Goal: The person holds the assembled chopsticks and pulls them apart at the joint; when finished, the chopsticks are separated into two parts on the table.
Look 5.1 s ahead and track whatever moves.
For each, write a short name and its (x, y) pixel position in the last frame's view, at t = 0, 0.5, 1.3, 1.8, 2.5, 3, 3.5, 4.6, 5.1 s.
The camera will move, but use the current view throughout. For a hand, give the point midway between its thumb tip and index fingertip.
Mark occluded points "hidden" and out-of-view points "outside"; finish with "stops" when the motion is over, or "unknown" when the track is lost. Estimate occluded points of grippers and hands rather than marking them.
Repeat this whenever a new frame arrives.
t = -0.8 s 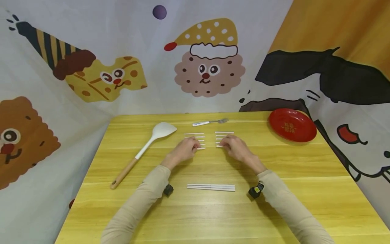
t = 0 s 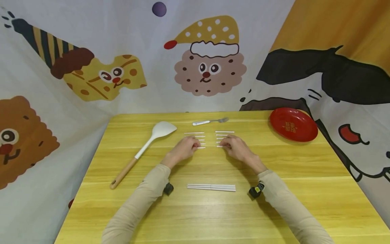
white chopstick tip half: (199, 184) (199, 184) (199, 184) (199, 184) (199, 173) (199, 160) (162, 145) (194, 154) (195, 153)
white chopstick handle half: (224, 185) (224, 185) (224, 185) (223, 185) (222, 170) (221, 159) (260, 150) (229, 151) (227, 152)
left hand: (200, 148) (200, 150) (205, 181) (204, 184) (206, 173) (208, 161) (171, 146) (199, 154) (201, 153)
right hand: (222, 146) (225, 144) (218, 177) (217, 184) (217, 172) (214, 160) (254, 150) (225, 150) (223, 151)

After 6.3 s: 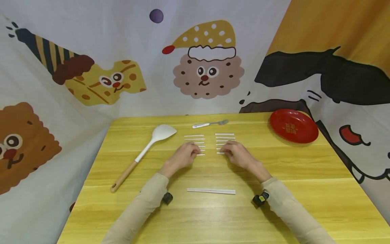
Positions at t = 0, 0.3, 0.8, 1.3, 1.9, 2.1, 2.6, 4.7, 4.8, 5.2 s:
white chopstick tip half: (199, 189) (199, 189) (199, 189) (199, 189) (198, 187) (197, 186) (197, 184) hidden (144, 151) (172, 153)
white chopstick handle half: (224, 190) (224, 190) (224, 190) (224, 190) (222, 186) (222, 186) (221, 183) hidden (268, 149) (243, 150)
left hand: (199, 155) (196, 157) (198, 182) (202, 190) (201, 189) (201, 188) (202, 185) unknown
right hand: (224, 152) (224, 153) (222, 172) (217, 188) (217, 188) (216, 187) (215, 184) unknown

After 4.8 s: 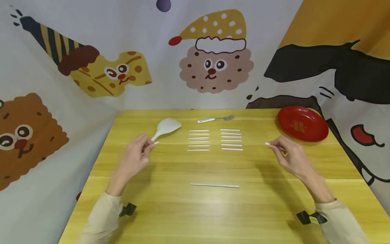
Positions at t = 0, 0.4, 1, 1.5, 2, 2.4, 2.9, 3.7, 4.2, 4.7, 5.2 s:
white chopstick tip half: (149, 146) (176, 149) (196, 150) (199, 154) stops
white chopstick handle half: (275, 147) (250, 148) (234, 149) (234, 153) stops
white chopstick tip half: (203, 185) (203, 185) (203, 185) (203, 185) (203, 185) (203, 185) (203, 185) (202, 186) (201, 170) (202, 161) (197, 158)
white chopstick handle half: (227, 186) (227, 186) (227, 186) (227, 186) (227, 186) (227, 186) (227, 186) (227, 188) (225, 171) (224, 161) (261, 150)
left hand: (154, 148) (181, 149) (198, 151) (202, 154) (202, 156) (203, 155) (207, 169) (205, 187) (209, 174) (211, 164) unknown
right hand: (270, 147) (248, 146) (233, 149) (231, 153) (229, 154) (230, 152) (228, 163) (219, 189) (221, 172) (216, 163) (255, 150)

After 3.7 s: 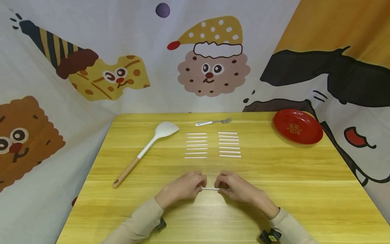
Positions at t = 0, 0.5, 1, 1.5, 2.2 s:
white chopstick tip half: (200, 188) (200, 172) (200, 163) (195, 160) (188, 156)
white chopstick handle half: (225, 190) (224, 173) (222, 163) (258, 152) (235, 156)
left hand: (204, 189) (208, 176) (210, 166) unknown
right hand: (218, 191) (220, 174) (214, 165) (252, 152) (234, 155)

